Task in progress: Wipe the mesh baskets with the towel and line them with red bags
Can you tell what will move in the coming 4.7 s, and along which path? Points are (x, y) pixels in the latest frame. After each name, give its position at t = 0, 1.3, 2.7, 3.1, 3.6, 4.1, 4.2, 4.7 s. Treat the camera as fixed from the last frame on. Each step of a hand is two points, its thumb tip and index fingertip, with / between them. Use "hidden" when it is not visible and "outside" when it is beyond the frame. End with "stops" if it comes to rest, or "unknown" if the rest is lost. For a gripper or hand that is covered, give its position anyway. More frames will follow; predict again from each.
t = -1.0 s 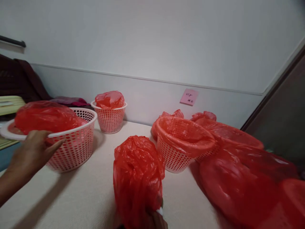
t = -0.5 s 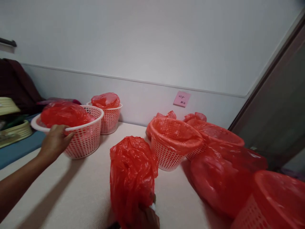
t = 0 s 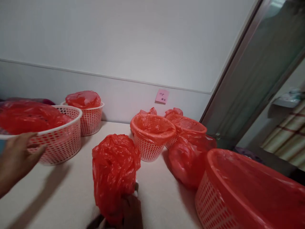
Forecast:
crumpled red plastic bag: (116, 173) (114, 163) (83, 190) stops
striped towel: (131, 198) outside (119, 228) stops
white mesh basket: (152, 140) (152, 140) (147, 160) (150, 162) (149, 173) (154, 181) (154, 181) (159, 185)
red plastic liner bag: (153, 126) (153, 126) (149, 140) (150, 138) (152, 146) (163, 152) (165, 154) (171, 174)
left hand: (53, 148)/(47, 140) outside/(98, 222) outside/(101, 225) outside/(101, 222) outside/(100, 224) outside/(99, 222) outside/(99, 221) outside/(98, 213)
right hand: (118, 214)/(118, 201) (116, 205)/(111, 193) (144, 160)/(142, 161) (156, 141)/(156, 146) (147, 144)/(150, 150) (160, 144)/(164, 151) (153, 152)/(158, 160) (135, 192)/(137, 205)

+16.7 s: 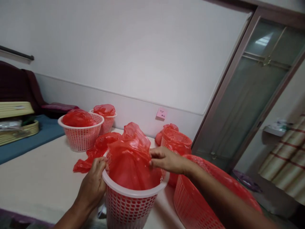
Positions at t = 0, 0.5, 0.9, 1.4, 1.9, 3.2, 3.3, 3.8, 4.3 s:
white mesh basket: (133, 188) (138, 192) (141, 195) (140, 194) (139, 194) (136, 201) (138, 199) (140, 198) (140, 197)
filled red plastic bag: (132, 160) (136, 184) (136, 187) (139, 187) (134, 191) (141, 200) (142, 201) (143, 200) (136, 193)
left hand: (105, 170)/(110, 166) (106, 187)/(111, 182) (110, 191)/(113, 188) (108, 192)/(111, 189) (107, 193)/(111, 188) (105, 201)/(109, 189) (106, 202)/(110, 193) (108, 199)/(112, 193) (110, 199)/(112, 193)
right hand: (150, 164)/(151, 166) (157, 201)/(154, 201) (151, 205)/(150, 205) (162, 171)/(157, 176) (150, 212)/(150, 211) unknown

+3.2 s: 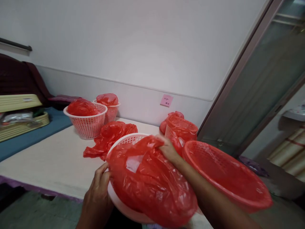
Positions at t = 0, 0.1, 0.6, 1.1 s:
filled red plastic bag: (146, 181) (146, 182) (147, 181) (140, 175)

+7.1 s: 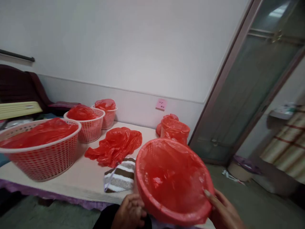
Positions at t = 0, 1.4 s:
left hand: (142, 196)/(141, 195) (165, 182)/(157, 192)
right hand: (201, 186)/(198, 183) (215, 201)/(215, 196)

